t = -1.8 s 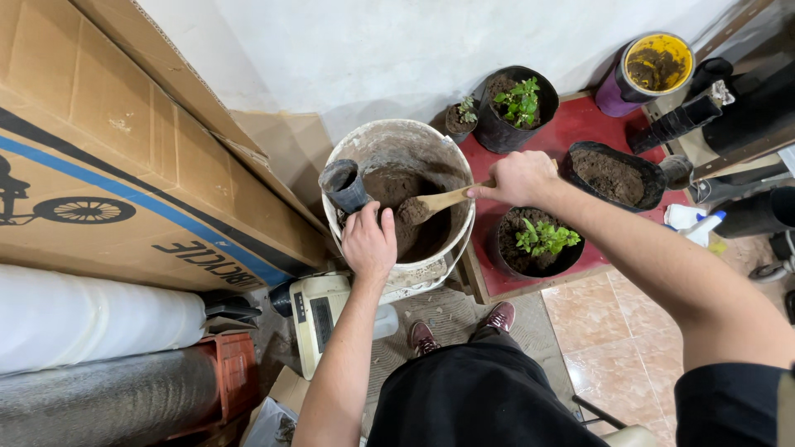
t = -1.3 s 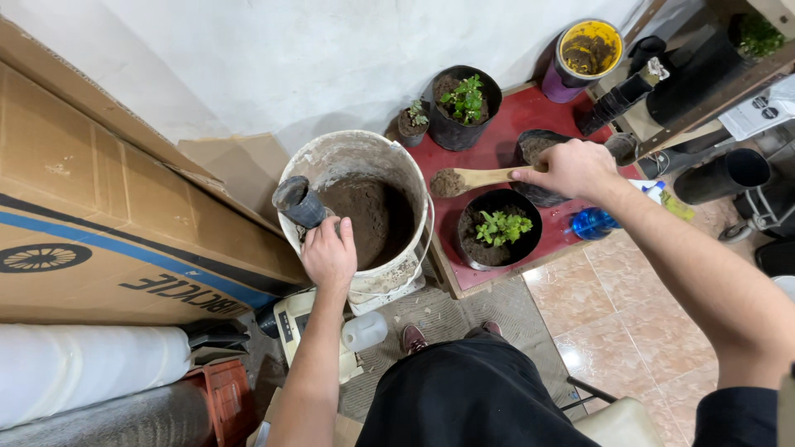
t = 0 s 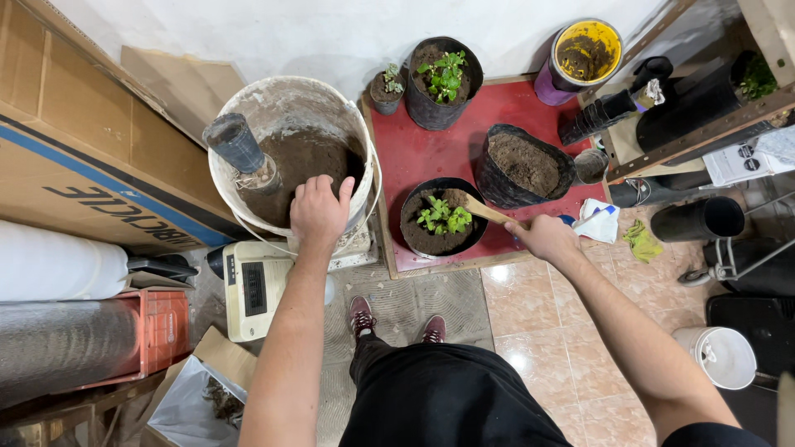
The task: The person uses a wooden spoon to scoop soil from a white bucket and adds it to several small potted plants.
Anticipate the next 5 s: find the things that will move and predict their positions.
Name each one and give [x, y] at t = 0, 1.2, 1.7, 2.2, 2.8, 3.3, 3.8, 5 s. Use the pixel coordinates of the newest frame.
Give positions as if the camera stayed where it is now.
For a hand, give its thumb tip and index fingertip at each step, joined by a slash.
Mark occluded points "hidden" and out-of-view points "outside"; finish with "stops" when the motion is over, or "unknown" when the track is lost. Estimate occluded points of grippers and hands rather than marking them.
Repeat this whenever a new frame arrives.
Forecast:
wooden spoon: [493, 216] [429, 193] [463, 184] [447, 184] [442, 184] [453, 183] [452, 187] [411, 208]
right hand: [506, 224]/[526, 239] [445, 172]/[448, 166] [481, 163]/[483, 161] [464, 167]/[466, 158] [457, 170]/[462, 166] [475, 169]/[481, 163] [469, 182]/[477, 170] [436, 204]/[435, 205]

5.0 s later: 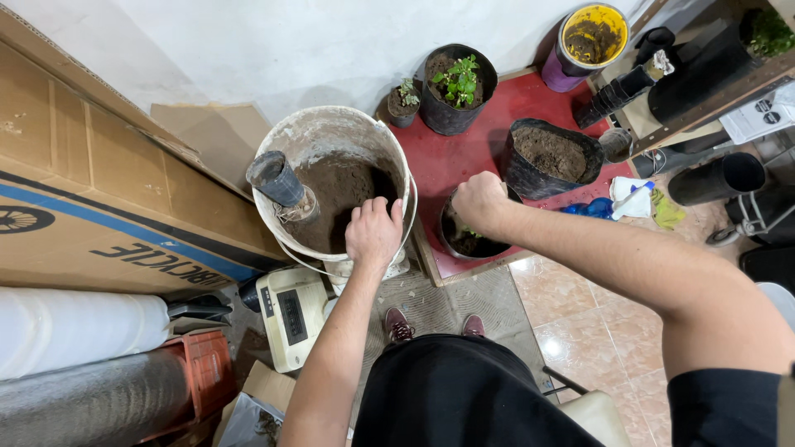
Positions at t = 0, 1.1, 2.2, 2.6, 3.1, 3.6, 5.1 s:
wooden spoon: [455, 216] [362, 183] [355, 218] [361, 214] [386, 194] [426, 187] [528, 209]
left hand: [401, 203]/[384, 206] [321, 201]/[318, 218] [315, 199]/[314, 210] [318, 201]/[311, 198] [321, 204]/[314, 199] [326, 203]/[319, 201] [385, 202]/[368, 212]
right hand: [479, 208]/[477, 209] [375, 164]/[382, 172] [371, 214]/[379, 203] [371, 217]/[393, 195] [405, 198]/[435, 186] [449, 196]/[478, 184] [545, 224]/[562, 223]

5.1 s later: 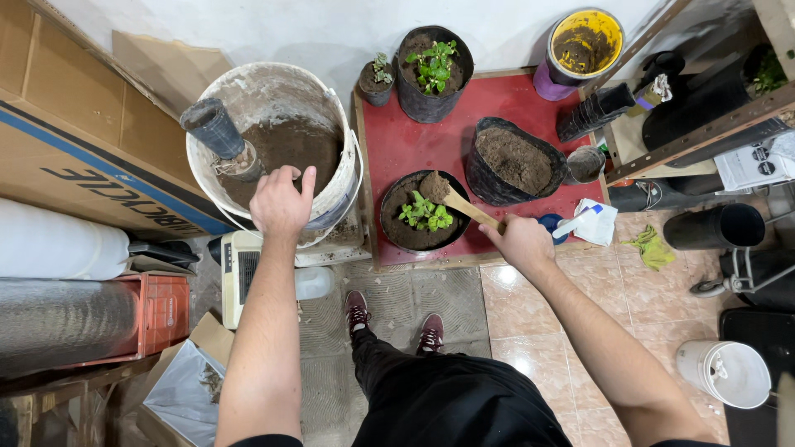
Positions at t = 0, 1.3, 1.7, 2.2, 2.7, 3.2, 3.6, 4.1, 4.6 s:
wooden spoon: [470, 210] [468, 213] [462, 204] [444, 183] [446, 181] [469, 201] [468, 198] [459, 191] [459, 191]
right hand: [481, 228]/[502, 232] [477, 223]/[499, 242] [467, 205]/[489, 226] [459, 175]/[449, 178] [448, 185]/[441, 178] [469, 206]/[463, 197] [468, 197]/[463, 191] [457, 191]/[455, 187] [455, 186]/[452, 183]

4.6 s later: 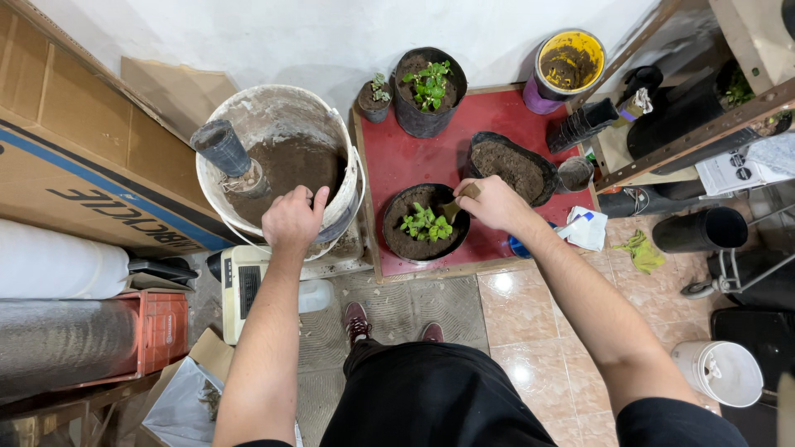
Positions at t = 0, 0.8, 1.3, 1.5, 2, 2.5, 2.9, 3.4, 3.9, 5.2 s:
wooden spoon: [460, 201] [463, 201] [443, 176] [375, 151] [291, 162] [289, 178] [280, 193] [325, 171] [361, 172] [468, 268]
left hand: [326, 190]/[309, 199] [326, 190]/[308, 198] [307, 180]/[298, 185] [271, 178]/[260, 181] [255, 182]/[253, 179] [247, 183]/[245, 177] [244, 180]/[238, 173] [241, 181]/[235, 173] [255, 182]/[254, 184] [303, 190]/[294, 207]
right hand: [455, 196]/[452, 193] [477, 207]/[464, 202] [450, 190]/[446, 183] [381, 168]/[374, 161] [284, 165]/[290, 163] [285, 184]/[293, 180] [272, 190]/[273, 185] [336, 159]/[335, 154] [385, 167]/[381, 161] [493, 276]/[490, 266]

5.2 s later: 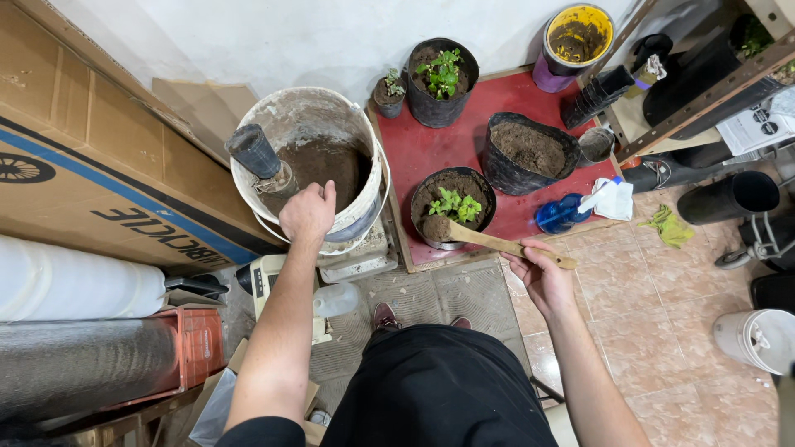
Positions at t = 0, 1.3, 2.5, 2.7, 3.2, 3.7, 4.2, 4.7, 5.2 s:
wooden spoon: [499, 245] [436, 215] [463, 210] [464, 187] [325, 161] [321, 158] [324, 171] [358, 159] [407, 151]
left hand: [332, 184]/[324, 202] [331, 186]/[325, 204] [335, 187]/[327, 204] [337, 186]/[330, 203] [305, 171]/[301, 195] [297, 176]/[297, 196] [294, 174]/[296, 191] [292, 171]/[289, 168] [290, 172]/[287, 165]
right hand: [526, 249]/[522, 240] [435, 222]/[430, 217] [465, 214]/[460, 207] [472, 194]/[469, 183] [330, 162]/[325, 158] [314, 164]/[310, 164] [323, 186]/[319, 184] [364, 148]/[357, 143] [441, 144]/[436, 137]

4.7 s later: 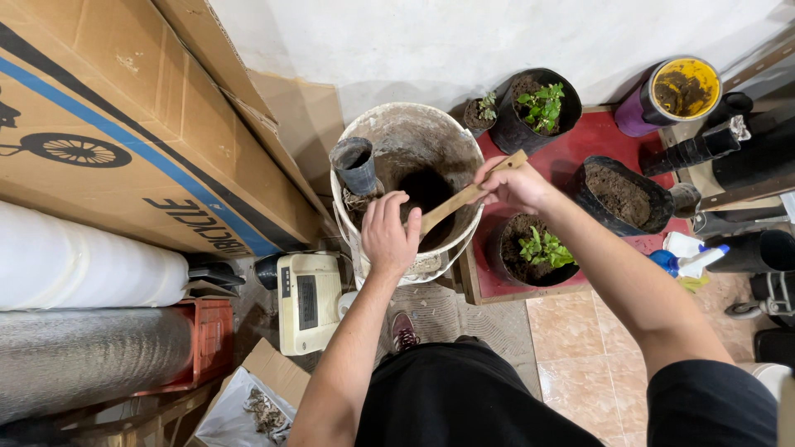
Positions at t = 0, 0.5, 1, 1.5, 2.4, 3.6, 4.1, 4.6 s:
wooden spoon: [470, 195] [523, 195] [650, 262] [703, 294] [603, 271] [616, 279] stops
left hand: [418, 208]/[408, 200] [409, 205]/[402, 195] [449, 204]/[430, 200] [470, 208]/[448, 209] [465, 208]/[444, 218] stops
right hand: [479, 186]/[470, 178] [564, 195]/[558, 186] [707, 274]/[701, 260] [747, 311]/[744, 299] [640, 273]/[636, 264] [625, 286]/[612, 285] [623, 289]/[613, 289] [621, 293]/[607, 293]

